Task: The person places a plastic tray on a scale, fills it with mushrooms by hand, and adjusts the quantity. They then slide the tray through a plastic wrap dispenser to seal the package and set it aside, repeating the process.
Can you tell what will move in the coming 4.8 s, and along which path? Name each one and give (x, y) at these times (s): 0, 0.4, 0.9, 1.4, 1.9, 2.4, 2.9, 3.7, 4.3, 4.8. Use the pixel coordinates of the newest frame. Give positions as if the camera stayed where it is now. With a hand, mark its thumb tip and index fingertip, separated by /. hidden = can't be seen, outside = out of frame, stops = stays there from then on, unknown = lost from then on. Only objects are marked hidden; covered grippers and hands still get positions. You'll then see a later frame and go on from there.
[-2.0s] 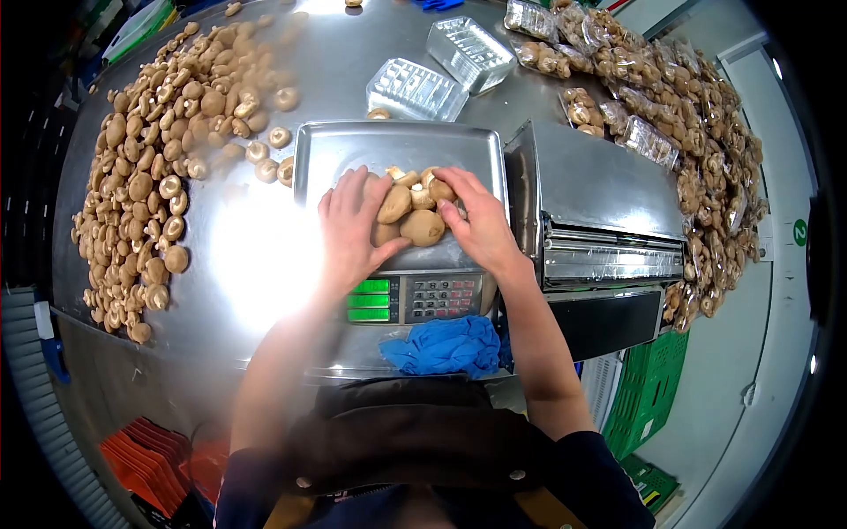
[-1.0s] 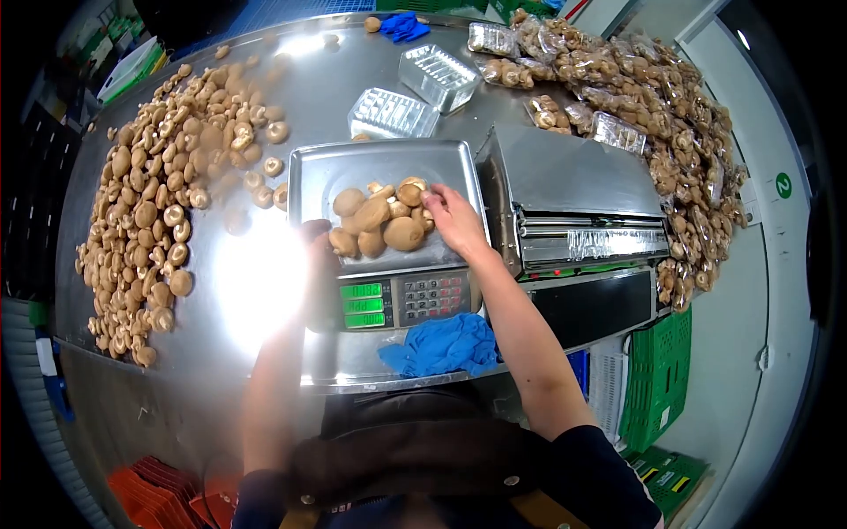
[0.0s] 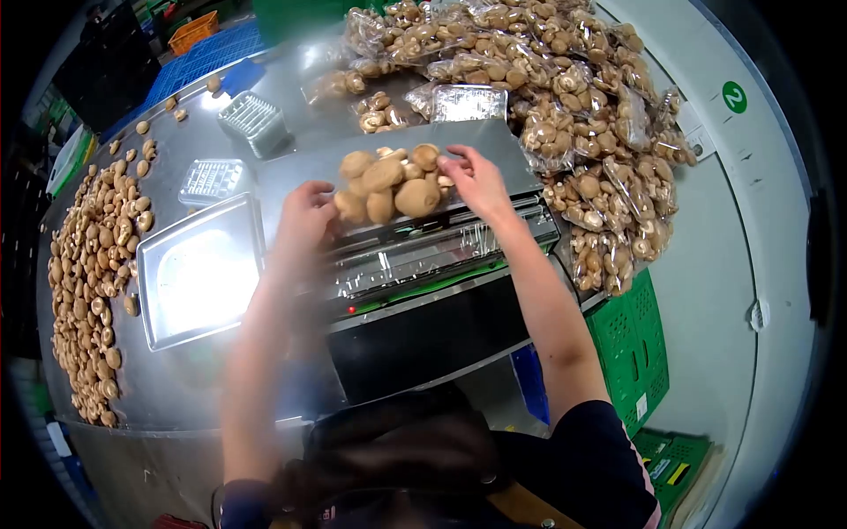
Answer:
clear plastic tray of mushrooms: (390, 185) (421, 176) (421, 176) (418, 175) (458, 315) (392, 367) (381, 381) (369, 424) (356, 504) (361, 507)
sheet of clear plastic wrap: hidden (438, 251) (434, 259) (413, 174) (457, 300) (412, 359) (391, 374) (370, 424) (351, 497) (358, 502)
left hand: (334, 208)/(333, 189) (338, 225)/(337, 201) (323, 306)/(332, 298) (361, 171)/(353, 155) (386, 300)/(384, 312) (316, 346)/(323, 364) (310, 371)/(313, 383) (313, 419)/(305, 426) (317, 419)/(299, 438) (383, 471)/(438, 476)
right hand: (442, 160)/(450, 150) (500, 187)/(499, 165) (543, 242)/(532, 235) (466, 134)/(461, 132) (515, 259)/(516, 273) (489, 311)/(493, 333) (481, 347)/(474, 361) (423, 393)/(418, 406) (322, 480)/(330, 472) (385, 411)/(374, 407)

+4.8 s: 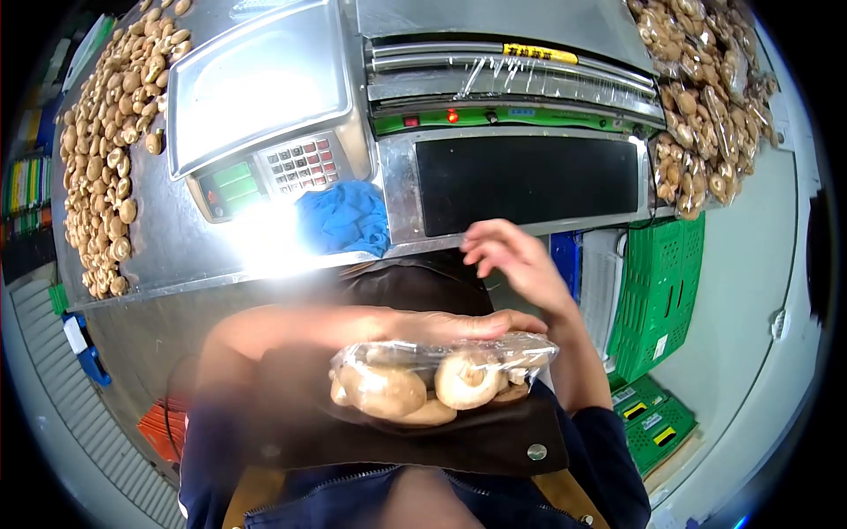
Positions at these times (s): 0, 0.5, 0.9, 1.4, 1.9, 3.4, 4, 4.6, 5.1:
clear plastic tray of mushrooms: (437, 378) (453, 296) (529, 230) hidden hidden hidden hidden hidden hidden
clear plastic tray of mushrooms: hidden hidden hidden hidden hidden (237, 3) (222, 5) (119, 222) (144, 254)
sheet of clear plastic wrap: (437, 370) (454, 296) (524, 230) hidden hidden hidden hidden hidden hidden
left hand: (512, 319)/(543, 342) (380, 197)/(450, 223) (406, 175)/(444, 188) (464, 205)/(475, 208) (366, 220)/(381, 216) (147, 198)/(152, 197) (139, 218)/(144, 217) (111, 241)/(115, 236) (131, 285)/(137, 279)
right hand: (487, 245)/(468, 240) (493, 275)/(469, 253) (568, 194)/(549, 213) outside outside (263, 17)/outside (248, 9)/outside (109, 194)/(112, 189) (148, 239)/(153, 232)

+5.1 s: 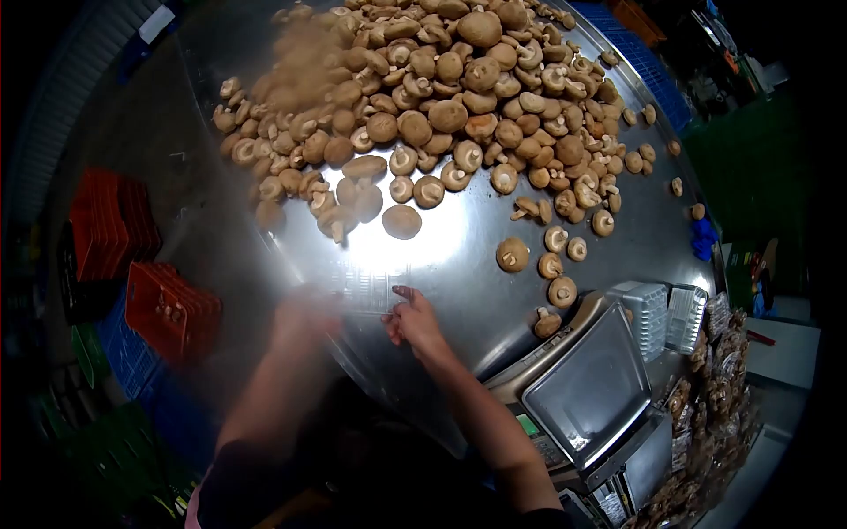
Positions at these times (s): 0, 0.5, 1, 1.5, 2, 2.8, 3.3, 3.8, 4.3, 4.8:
clear plastic tray of mushrooms: (363, 291) (422, 160) (438, 234) (555, 365) (582, 414) (589, 427) stops
small brown mushroom: hidden hidden hidden hidden (592, 324) (592, 324) (592, 324) (568, 272) (592, 463) (609, 448)
large brown mushroom: hidden hidden (427, 207) (540, 328) (584, 392) (598, 415) (591, 412) stops
left hand: (315, 301)/(319, 286) (385, 159)/(392, 149) (392, 235)/(393, 213) (507, 373)/(517, 348) (562, 410)/(566, 396) (604, 408)/(609, 403) (531, 316)/(541, 293) (545, 277)/(564, 265) (577, 460)/(583, 427) (542, 432)/(549, 415)
right hand: (396, 307)/(396, 288) (464, 177)/(455, 177) (480, 262)/(481, 245) (586, 406)/(598, 391) (594, 448)/(606, 441) (601, 454)/(614, 445) (606, 458)/(617, 450) (617, 458)/(623, 450) (565, 467)/(600, 450) (616, 459)/(635, 447)

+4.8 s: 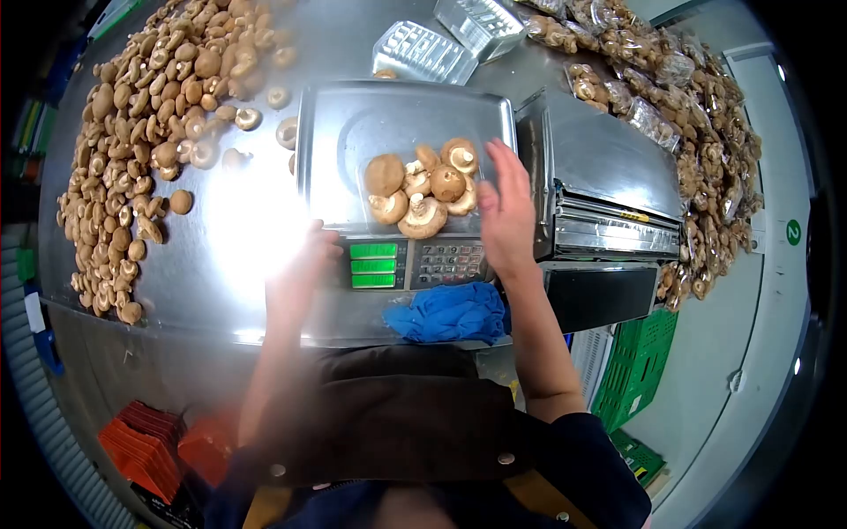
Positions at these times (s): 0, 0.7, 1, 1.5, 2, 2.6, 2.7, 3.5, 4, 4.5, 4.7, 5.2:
clear plastic tray of mushrooms: (422, 188) (427, 189) (560, 181) (636, 174) (632, 172) (632, 172) (632, 172) (598, 297) (514, 361) (547, 430) (543, 425) (552, 370)
small brown mushroom: (447, 183) (448, 190) (553, 179) (649, 175) (644, 174) (644, 174) (644, 174) (608, 309) (521, 364) hidden hidden hidden
large brown mushroom: (384, 175) (475, 165) (514, 163) (622, 154) (620, 152) (620, 152) (621, 153) (586, 285) hidden hidden hidden hidden
sheet of clear plastic wrap: hidden hidden hidden (631, 239) (633, 236) (633, 169) (626, 170) (598, 296) (523, 359) (545, 427) (542, 422) (549, 370)
left hand: (322, 247)/(321, 227) (367, 217)/(359, 187) (513, 209)/(497, 172) (628, 183)/(619, 161) (624, 231)/(646, 222) (627, 123)/(620, 106) (629, 147)/(620, 131) (600, 270)/(590, 277) (472, 343)/(468, 357) (563, 369)/(557, 335) (608, 417)/(623, 370) (605, 375)/(597, 362)
right hand: (478, 184)/(492, 147) (497, 198)/(497, 162) (616, 202)/(620, 169) (665, 199)/(667, 179) (677, 242)/(675, 231) (685, 158)/(681, 146) (673, 165)/(666, 158) (646, 277)/(646, 280) (585, 344)/(586, 343) (569, 402)/(556, 399) (540, 394)/(523, 380) (605, 346)/(580, 342)

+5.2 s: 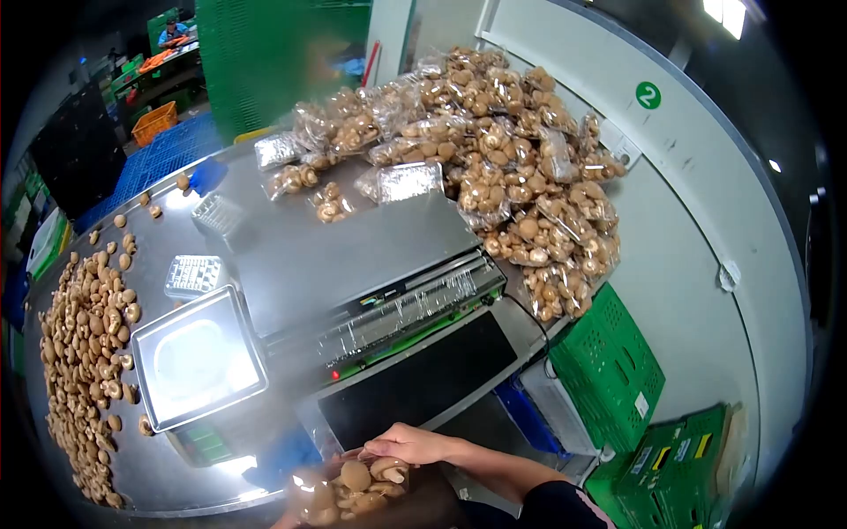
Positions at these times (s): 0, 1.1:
left hand: (370, 480)/(384, 466) (323, 445)/(335, 442)
right hand: (367, 450)/(356, 453) (323, 254)/(317, 259)

